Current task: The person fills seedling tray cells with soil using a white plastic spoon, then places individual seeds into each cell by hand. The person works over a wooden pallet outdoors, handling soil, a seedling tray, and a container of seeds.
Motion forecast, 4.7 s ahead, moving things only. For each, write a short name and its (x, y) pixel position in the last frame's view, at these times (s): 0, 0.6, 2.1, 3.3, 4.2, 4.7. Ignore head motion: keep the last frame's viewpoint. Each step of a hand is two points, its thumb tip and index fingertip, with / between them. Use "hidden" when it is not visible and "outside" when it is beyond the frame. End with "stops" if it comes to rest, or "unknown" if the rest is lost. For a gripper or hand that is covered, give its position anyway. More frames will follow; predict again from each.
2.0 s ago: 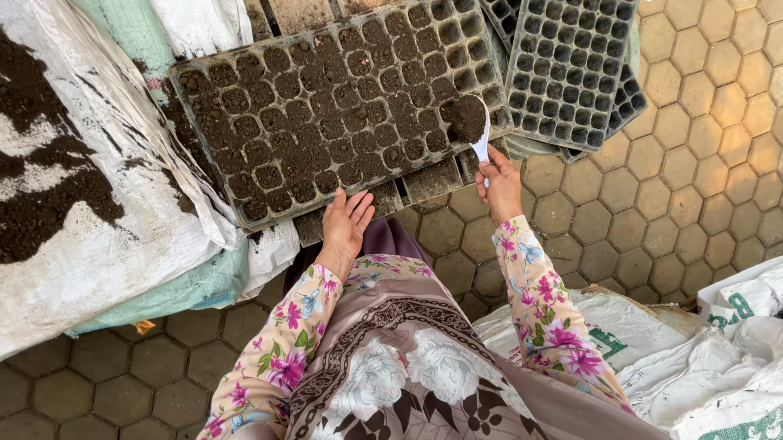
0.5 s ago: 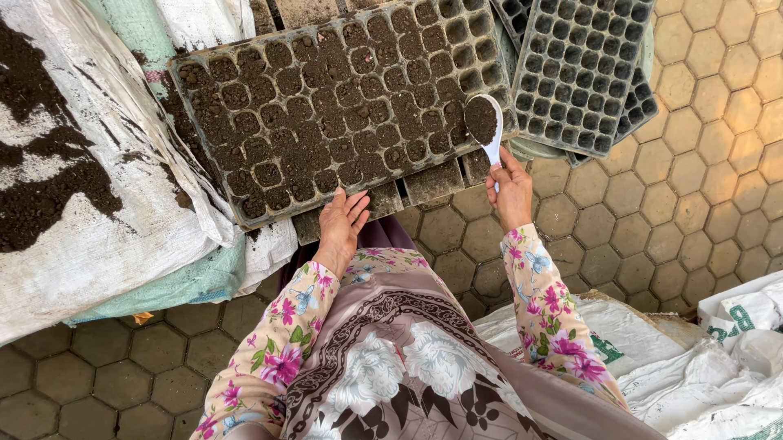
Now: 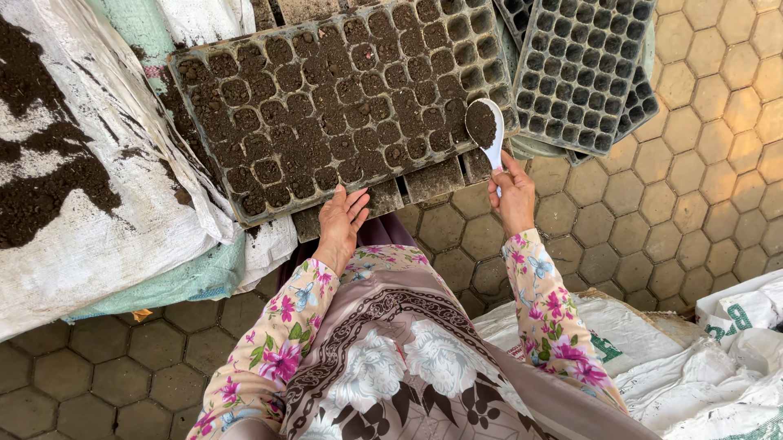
white plastic spoon: (488, 136) (485, 140) (420, 24) (14, 219) (356, 114) (504, 66)
left hand: (338, 187)/(346, 194) (339, 188)/(348, 195) (344, 186)/(358, 189) (48, 248)/(53, 232) (361, 192)/(373, 181) (364, 205)/(367, 203)
right hand: (495, 173)/(497, 151) (495, 176)/(495, 154) (432, 69)/(425, 58) (43, 227)/(41, 215) (378, 152)/(372, 126) (509, 102)/(509, 79)

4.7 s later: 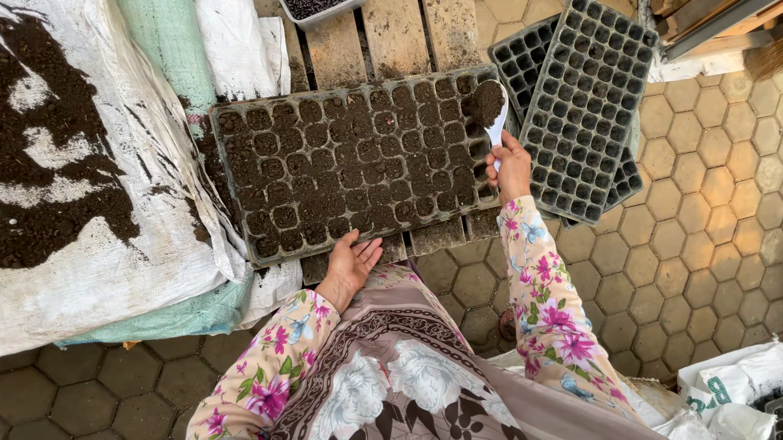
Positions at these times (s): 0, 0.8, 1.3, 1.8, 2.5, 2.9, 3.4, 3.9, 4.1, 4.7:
white plastic spoon: (493, 117) (492, 116) (493, 103) (496, 141) (481, 105) (476, 113) (193, 184) outside outside outside
left hand: (354, 233)/(357, 231) (355, 235)/(360, 236) (355, 234)/(360, 236) (353, 233)/(360, 235) (352, 234)/(359, 236) (354, 230)/(362, 233) (243, 213)/(264, 213) (34, 247)/(41, 225) (2, 252)/(15, 225) (27, 266)/(40, 249)
right hand: (496, 150)/(497, 129) (498, 150)/(501, 126) (495, 137)/(502, 113) (502, 175)/(508, 152) (490, 144)/(495, 116) (488, 155)/(495, 127) (231, 202)/(223, 196) (24, 222)/(2, 204) (5, 215)/outside (22, 242)/(17, 225)

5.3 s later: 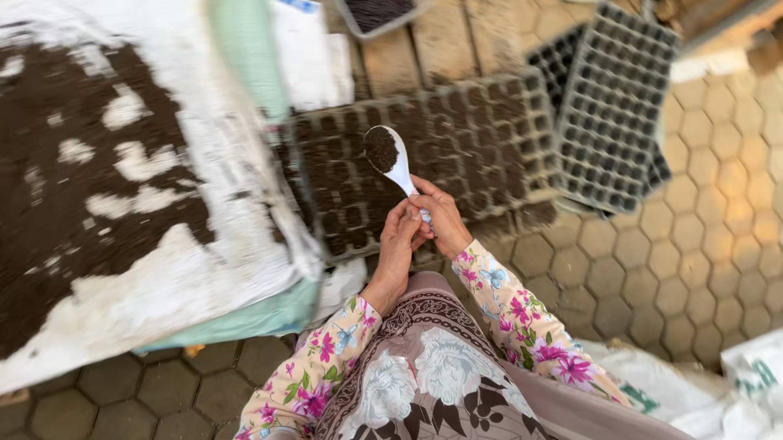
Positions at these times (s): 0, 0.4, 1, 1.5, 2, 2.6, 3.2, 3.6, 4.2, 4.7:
white plastic spoon: (393, 163) (543, 165) (541, 159) (544, 156) (536, 137) (547, 200) (550, 171) (445, 145) (171, 190) (131, 222)
left hand: (414, 214)/(415, 202) (427, 227)/(423, 231) (419, 231)/(420, 238) (417, 230)/(414, 240) (420, 228)/(420, 236) (419, 227)/(419, 236) (419, 228)/(418, 237) (420, 224)/(429, 229) (227, 229)/(232, 205) (169, 242)/(173, 230)
right hand: (415, 195)/(406, 176) (547, 198)/(546, 178) (544, 187)/(548, 170) (548, 187)/(553, 167) (544, 167)/(552, 145) (558, 233)/(560, 211) (560, 205)/(563, 186) (467, 178)/(459, 170) (217, 208)/(197, 186) (161, 233)/(148, 222)

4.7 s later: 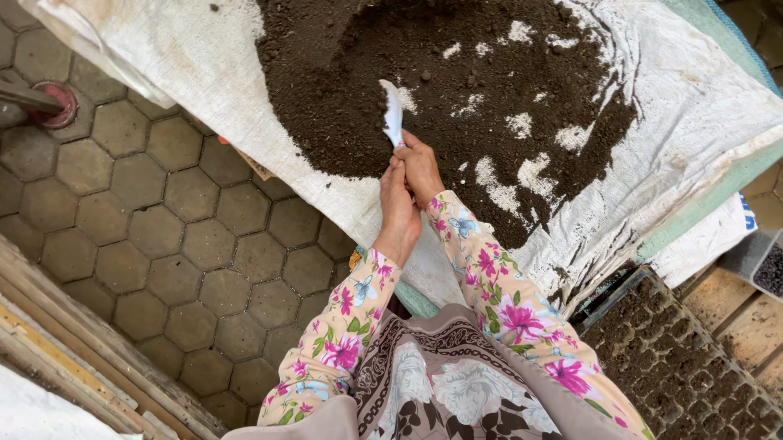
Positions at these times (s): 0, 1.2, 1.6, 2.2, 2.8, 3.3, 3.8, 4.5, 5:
white plastic spoon: (391, 121) (617, 399) outside outside outside (627, 431) (625, 436) (612, 430) (598, 400)
left hand: (399, 164)/(405, 156) (529, 372)/(516, 375) (515, 356)/(500, 348) (524, 359)/(509, 353) stops
right hand: (400, 151)/(395, 131) (598, 430)/(606, 409) outside outside outside outside outside outside (585, 436)/(597, 422)

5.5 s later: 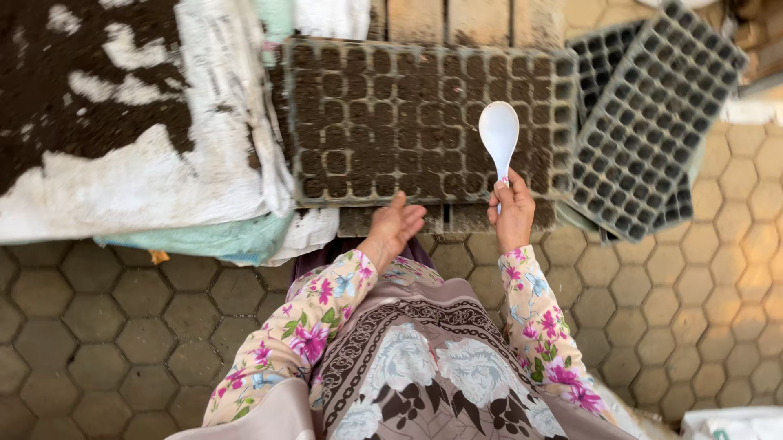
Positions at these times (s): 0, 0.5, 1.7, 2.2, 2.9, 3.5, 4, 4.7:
white plastic spoon: (499, 142) (246, 107) (126, 108) (476, 131) (578, 131) stops
left hand: (401, 194)/(405, 201) (294, 154)/(310, 162) (174, 156)/(181, 142) (413, 212)/(426, 216) (391, 219)/(391, 221) stops
right hand: (500, 183)/(499, 168) (280, 135)/(275, 116) (166, 139)/(161, 122) (480, 173)/(479, 148) (575, 162)/(581, 142) (574, 166)/(584, 145) (578, 170)/(592, 147) (583, 176)/(594, 152)

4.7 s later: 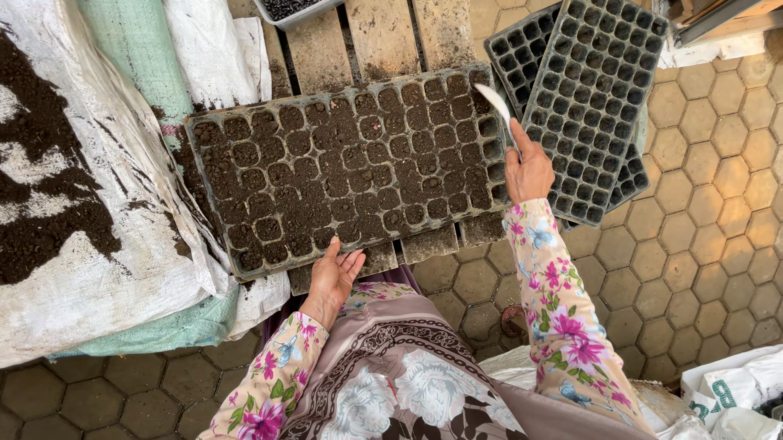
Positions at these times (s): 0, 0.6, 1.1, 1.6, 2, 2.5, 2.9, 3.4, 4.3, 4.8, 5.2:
white plastic spoon: (497, 108) (278, 105) outside outside outside (312, 172) (505, 161) (516, 158) (518, 132) (508, 113) (526, 137)
left hand: (335, 240)/(342, 243) (340, 224)/(367, 218) (56, 230)/(60, 203) outside (5, 276)/(16, 255) (298, 243)/(313, 231) (364, 241)/(369, 246) (359, 241)/(362, 243) stops
right hand: (512, 150)/(517, 122) (317, 144)/(310, 129) outside outside (6, 257)/(4, 239) (336, 209)/(331, 186) (510, 197)/(509, 176) (521, 190)/(523, 170) (521, 164)/(526, 144) (512, 146)/(514, 126) (528, 171)/(532, 152)

